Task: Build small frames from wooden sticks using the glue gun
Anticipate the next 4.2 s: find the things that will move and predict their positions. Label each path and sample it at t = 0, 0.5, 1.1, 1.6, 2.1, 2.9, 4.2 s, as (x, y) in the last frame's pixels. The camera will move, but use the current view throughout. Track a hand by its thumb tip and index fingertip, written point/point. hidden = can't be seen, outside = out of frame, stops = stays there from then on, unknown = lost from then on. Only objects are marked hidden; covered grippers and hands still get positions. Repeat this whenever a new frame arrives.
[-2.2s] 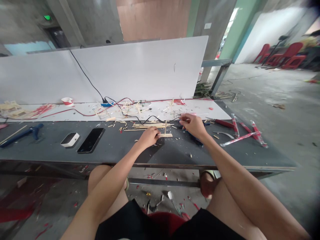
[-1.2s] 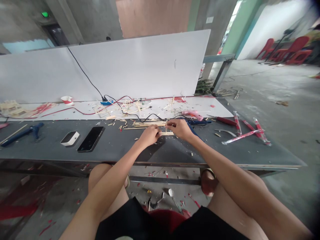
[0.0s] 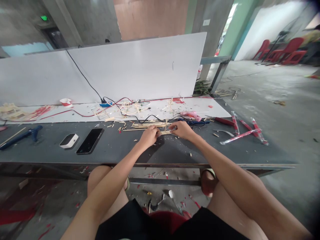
right hand: (171, 131)/(169, 129) (168, 129)/(166, 126) (168, 130)/(166, 130) (166, 129)/(166, 131) (166, 129)/(167, 130) (168, 131)/(167, 129) (194, 117)/(198, 119)

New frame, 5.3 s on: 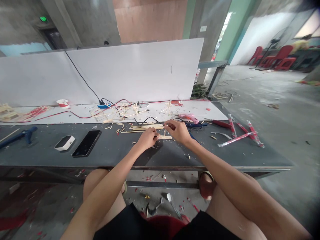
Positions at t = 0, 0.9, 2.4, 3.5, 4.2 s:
small wooden stick frame: (167, 107) (167, 107) (167, 107) (181, 105) (171, 124)
left hand: (158, 136)/(159, 139) (158, 136)/(159, 138) (154, 133)/(156, 135) (154, 130)/(156, 131) (165, 142)/(166, 142)
right hand: (165, 127)/(164, 125) (166, 126)/(164, 121) (176, 111)/(174, 109) (188, 100)/(189, 100) (175, 114)/(177, 116)

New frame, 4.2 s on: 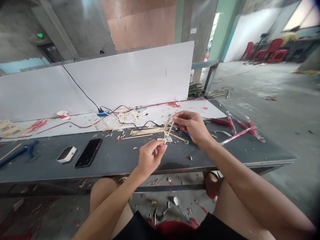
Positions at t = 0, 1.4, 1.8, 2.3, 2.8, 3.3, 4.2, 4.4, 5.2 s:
small wooden stick frame: (169, 129) (138, 120) (131, 118) (127, 116) (127, 116) (142, 122) (147, 126) (146, 126) (143, 123)
left hand: (165, 146)/(166, 146) (141, 130)/(142, 134) (135, 127)/(135, 129) (133, 126)/(132, 129) (133, 126)/(132, 128) (145, 132)/(144, 134) (148, 135)/(147, 135) (148, 135)/(147, 135) (145, 133)/(145, 134)
right hand: (172, 118)/(174, 119) (212, 121)/(215, 125) (269, 98)/(269, 112) (226, 120)/(226, 122) (237, 121)/(235, 122) (177, 126)/(173, 123) (165, 134)/(167, 139) (167, 132)/(169, 137) (181, 118)/(183, 126)

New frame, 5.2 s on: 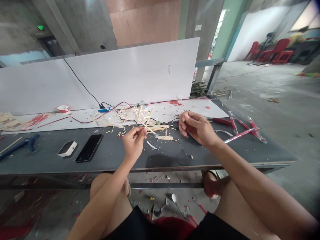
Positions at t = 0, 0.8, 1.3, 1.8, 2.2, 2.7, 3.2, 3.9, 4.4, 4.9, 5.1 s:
small wooden stick frame: (146, 119) (143, 116) (138, 115) (139, 116) (147, 120) (149, 120) (142, 118) (135, 116) (138, 115) (141, 116) (146, 118)
pink hot glue gun: (191, 117) (191, 117) (188, 117) (196, 93) (181, 106) (180, 110) (182, 106) (210, 97) (192, 109) (190, 119) (200, 121)
left hand: (147, 129)/(146, 131) (145, 127)/(145, 129) (143, 125)/(144, 127) (145, 126)/(146, 129) (153, 131)/(152, 134) (155, 132)/(154, 134) (147, 129)/(147, 131) (142, 126)/(142, 128) (145, 128)/(143, 129) (148, 128)/(147, 130) (152, 130)/(152, 132)
right hand: (185, 116)/(186, 123) (201, 119)/(199, 119) (191, 118)/(195, 121) (194, 103)/(192, 103) (171, 120)/(177, 120) (165, 129)/(173, 126) (170, 123)/(177, 123) (200, 109)/(206, 107) (190, 114)/(193, 115) (192, 122)/(195, 123) (188, 114)/(189, 117)

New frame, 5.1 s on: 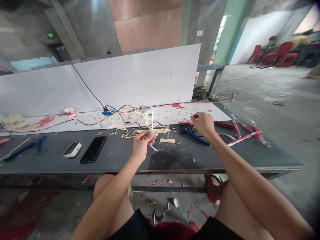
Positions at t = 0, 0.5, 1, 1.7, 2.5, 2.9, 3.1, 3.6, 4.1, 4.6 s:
small wooden stick frame: (149, 121) (166, 130) (182, 118) (182, 118) (174, 120) (173, 116) (172, 115) (170, 117) (167, 120) (166, 121)
left hand: (155, 133)/(154, 135) (167, 140)/(167, 142) (165, 141)/(166, 138) (171, 141)/(170, 141) (170, 138)/(168, 143) (170, 138)/(168, 143) (170, 139)/(169, 142) (170, 138)/(168, 140) stops
right hand: (190, 118)/(191, 120) (170, 127)/(171, 126) (186, 112)/(188, 116) (187, 113)/(187, 118) (179, 117)/(180, 119) (178, 113)/(178, 116) (176, 111)/(176, 113) (175, 111)/(174, 112) (171, 113)/(171, 115) (170, 113)/(169, 115)

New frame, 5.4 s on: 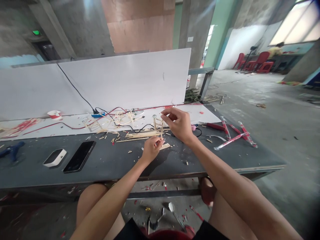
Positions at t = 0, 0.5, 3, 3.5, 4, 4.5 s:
small wooden stick frame: (158, 125) (158, 125) (182, 120) (182, 119) (184, 116) (179, 119)
right hand: (163, 116)/(161, 115) (163, 116)/(161, 115) (188, 113)/(187, 115) (189, 113)/(187, 115) (191, 111)/(188, 112) (186, 113)/(185, 113)

